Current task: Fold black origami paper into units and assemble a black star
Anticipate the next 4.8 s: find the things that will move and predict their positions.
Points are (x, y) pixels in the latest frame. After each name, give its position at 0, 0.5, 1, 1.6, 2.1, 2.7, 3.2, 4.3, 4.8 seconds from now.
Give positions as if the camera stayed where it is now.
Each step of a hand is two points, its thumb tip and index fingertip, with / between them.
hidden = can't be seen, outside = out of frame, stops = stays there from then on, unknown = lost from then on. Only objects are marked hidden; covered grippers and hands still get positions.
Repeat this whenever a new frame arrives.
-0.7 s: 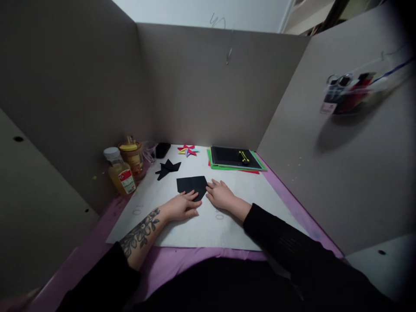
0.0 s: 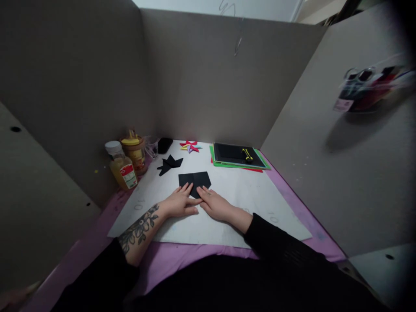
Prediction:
black origami paper sheet: (195, 182) (195, 183) (195, 184) (193, 185) (193, 185) (193, 186) (192, 185) (190, 177) (192, 174)
left hand: (197, 213)/(201, 202) (186, 209)/(188, 192) (187, 204)/(181, 188) (209, 217)/(203, 194) (208, 217)/(204, 196) (189, 210)/(180, 193) (207, 217)/(200, 197) (202, 192)/(202, 182) (191, 184)/(187, 172)
right hand: (200, 205)/(196, 191) (201, 208)/(194, 197) (200, 207)/(201, 186) (208, 205)/(198, 194) (207, 200)/(203, 187) (204, 209)/(196, 198) (210, 194)/(206, 184) (201, 188)/(198, 183) (208, 193)/(197, 182)

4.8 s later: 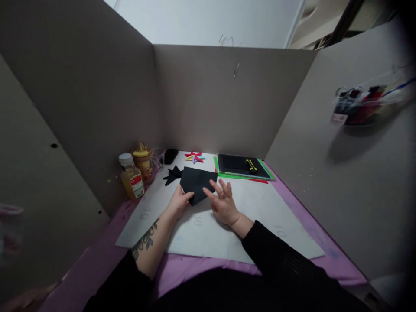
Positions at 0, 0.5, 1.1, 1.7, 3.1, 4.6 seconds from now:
black origami paper sheet: (198, 183) (197, 190) (202, 189) (206, 195) (206, 198) (204, 194)
left hand: (197, 193)/(193, 182) (195, 200)/(180, 182) (191, 200)/(192, 190) (201, 210)/(203, 202) (209, 226)/(203, 211) (207, 226)/(200, 215)
right hand: (213, 203)/(202, 192) (209, 203)/(205, 187) (203, 204)/(198, 190) (210, 215)/(203, 209) (207, 183)/(210, 175) (220, 210)/(217, 201)

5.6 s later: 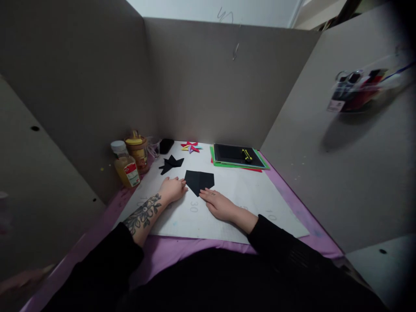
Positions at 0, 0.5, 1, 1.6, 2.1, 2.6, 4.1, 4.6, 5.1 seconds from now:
black origami paper sheet: (200, 181) (198, 185) (198, 187) (202, 185) (204, 186) (203, 188) (199, 184) (201, 178) (207, 190)
left hand: (186, 188)/(185, 187) (209, 213)/(206, 197) (208, 213)/(206, 196) (213, 207)/(206, 192) (192, 178)/(191, 172) (195, 197)/(200, 192) (190, 191)/(187, 176) (196, 192)/(193, 174) (192, 195)/(193, 173)
right hand: (208, 204)/(198, 196) (207, 190)/(201, 190) (200, 178)/(198, 167) (209, 211)/(202, 199) (210, 209)/(203, 198) (217, 207)/(212, 203) (206, 198)/(199, 196) (208, 197)/(198, 190) (216, 196)/(210, 188)

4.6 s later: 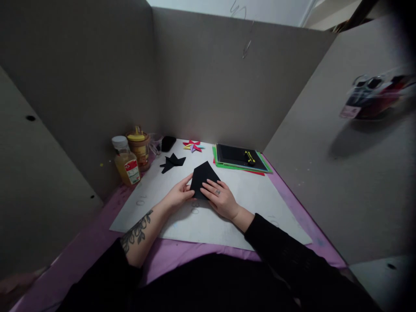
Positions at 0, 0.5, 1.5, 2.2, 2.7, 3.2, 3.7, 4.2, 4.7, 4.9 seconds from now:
black origami paper sheet: (204, 179) (209, 191) (213, 175) (210, 168) (211, 173) (213, 174) (205, 179) (198, 176) (201, 182) (201, 183)
left hand: (198, 193)/(195, 173) (194, 196)/(195, 173) (194, 185)/(189, 188) (199, 185)/(197, 190) (200, 187)/(196, 193) (193, 178)/(196, 182) (195, 185)/(193, 183) (189, 182)/(183, 176) (191, 194)/(199, 184) (197, 206)/(200, 205)
right hand: (209, 198)/(200, 191) (219, 198)/(213, 190) (220, 182)/(221, 181) (204, 185)/(206, 181) (219, 175)/(220, 183) (224, 174)/(222, 182) (231, 175)/(223, 164) (199, 194)/(190, 189) (205, 196)/(196, 195) (210, 195)/(201, 194)

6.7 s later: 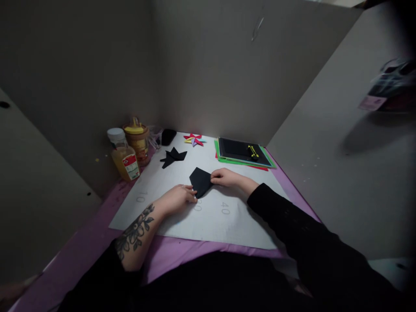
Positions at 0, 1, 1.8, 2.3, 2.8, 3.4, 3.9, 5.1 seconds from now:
left hand: (189, 201)/(197, 206) (206, 205)/(206, 194) (205, 206)/(207, 193) (191, 208)/(207, 209) (189, 209)/(206, 214) (191, 206)/(207, 210) (215, 219)/(221, 217) (199, 166)/(203, 164)
right hand: (212, 182)/(212, 184) (207, 181)/(210, 183) (211, 187)/(206, 183) (211, 199)/(210, 202) (209, 204)/(207, 209) (211, 203)/(204, 210) (212, 192)/(208, 190) (206, 186)/(202, 171)

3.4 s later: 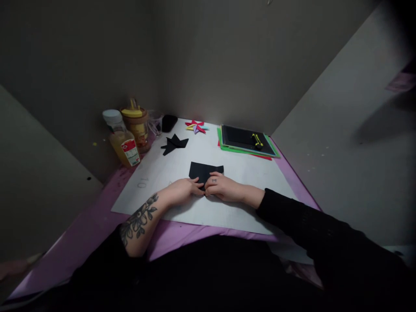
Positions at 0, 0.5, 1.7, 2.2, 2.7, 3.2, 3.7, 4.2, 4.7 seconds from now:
black origami paper sheet: (203, 174) (199, 175) (208, 166) (210, 167) (210, 168) (211, 169) (212, 169) (212, 168) (215, 157)
left hand: (192, 193)/(208, 197) (217, 206)/(222, 203) (200, 153)/(204, 151) (201, 159)/(205, 150) (202, 165)/(208, 154) (201, 164)/(204, 155) (202, 165)/(206, 157) (204, 161)/(207, 163) (213, 171)/(214, 169)
right hand: (212, 190)/(206, 197) (214, 179)/(210, 177) (207, 173)/(203, 159) (208, 170)/(204, 162) (208, 165)/(205, 162) (207, 167)/(202, 159) (209, 163)/(203, 155) (212, 159)/(207, 159) (222, 165)/(219, 168)

